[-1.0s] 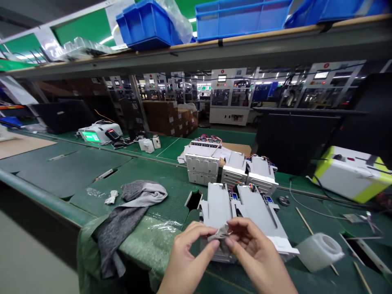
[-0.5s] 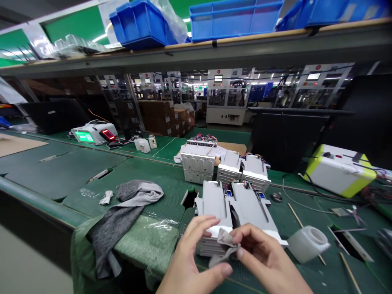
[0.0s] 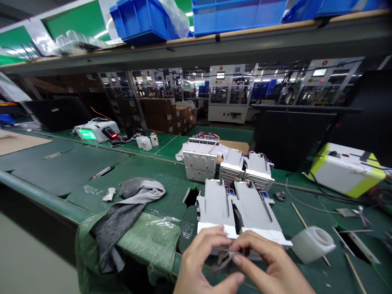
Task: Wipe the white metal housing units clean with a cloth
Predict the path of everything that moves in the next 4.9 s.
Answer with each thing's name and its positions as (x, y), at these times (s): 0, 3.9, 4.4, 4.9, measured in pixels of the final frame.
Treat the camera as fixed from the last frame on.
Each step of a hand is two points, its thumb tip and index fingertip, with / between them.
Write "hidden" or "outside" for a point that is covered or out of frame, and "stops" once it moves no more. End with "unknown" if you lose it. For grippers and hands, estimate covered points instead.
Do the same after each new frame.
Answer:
small gray wiping cloth: (224, 258) (195, 196) (190, 194) (191, 182)
left hand: (235, 279)/(232, 246) (205, 191)/(206, 195) (192, 191)/(201, 194) (194, 181)/(199, 178)

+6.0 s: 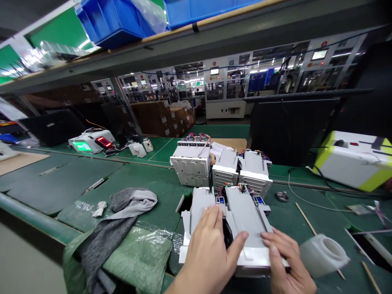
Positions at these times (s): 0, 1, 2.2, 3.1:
small gray wiping cloth: hidden hidden (224, 217) (232, 238)
left hand: (240, 239)/(220, 212) (253, 230)/(232, 206) (263, 267)/(239, 225) (234, 288)/(243, 282)
right hand: (269, 247)/(264, 245) (271, 250)/(266, 247) (270, 251)/(264, 246) (240, 273)/(227, 243)

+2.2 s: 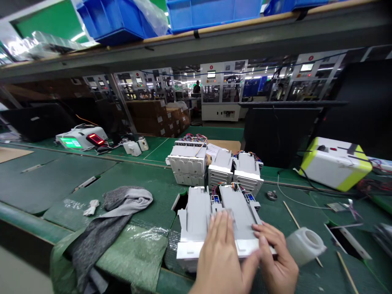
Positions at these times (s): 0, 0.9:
small gray wiping cloth: (219, 212) (227, 232)
left hand: (254, 255)/(233, 219) (228, 276)/(236, 271)
right hand: (260, 241)/(256, 237) (234, 262)/(222, 236)

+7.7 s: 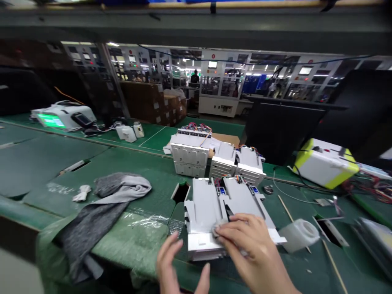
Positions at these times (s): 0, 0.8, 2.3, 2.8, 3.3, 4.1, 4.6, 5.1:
small gray wiping cloth: (219, 234) (187, 226) (313, 225) (309, 223) (306, 224) (335, 218) (316, 220) (311, 225)
left hand: (197, 257)/(180, 236) (198, 245)/(199, 218) (213, 242)/(200, 217) (209, 236)/(200, 216) (209, 236)/(200, 216) (212, 237)/(201, 217) stops
right hand: (222, 235)/(216, 232) (197, 240)/(184, 244) (322, 220)/(314, 217) (315, 223)/(311, 223) (308, 223)/(306, 227) (352, 213)/(343, 214) (322, 221)/(316, 219) (320, 229)/(307, 226)

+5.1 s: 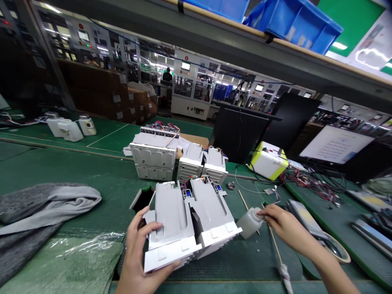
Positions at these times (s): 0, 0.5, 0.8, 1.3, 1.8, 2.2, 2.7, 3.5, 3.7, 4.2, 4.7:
small gray wiping cloth: (260, 214) (260, 214) (260, 215) (259, 214) (268, 212) (268, 212) (262, 212) (258, 214) (258, 214) (261, 213) (276, 203)
right hand: (265, 216)/(257, 216) (264, 214)/(257, 213) (263, 214)/(258, 217) (264, 214)/(258, 216) (272, 207)/(270, 206) (273, 207)/(268, 206) (265, 213)/(262, 214) (262, 214)/(257, 216) (261, 214)/(256, 215) (265, 212)/(262, 212) (288, 200)/(285, 199)

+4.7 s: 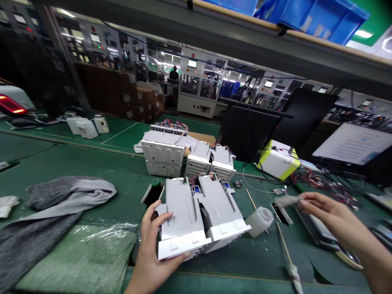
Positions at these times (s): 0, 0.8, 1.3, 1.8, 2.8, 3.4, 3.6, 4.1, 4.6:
small gray wiping cloth: (287, 202) (181, 212) (182, 210) (179, 209) (183, 209) (171, 221) (169, 216) (169, 210) (172, 225)
left hand: (183, 243)/(171, 217) (179, 256)/(153, 210) (179, 260)/(153, 210) (179, 260)/(154, 211) (179, 261)/(154, 211) (181, 264)/(153, 209) (180, 259)/(154, 208) (184, 259)/(154, 209) (185, 259)/(156, 210)
right hand: (299, 199)/(296, 198) (189, 213)/(181, 215) (192, 199)/(186, 201) (191, 221)/(180, 222) (190, 204)/(183, 209) (173, 217)/(166, 225) (174, 212)/(168, 217) (176, 211)/(168, 210) (179, 216)/(171, 218)

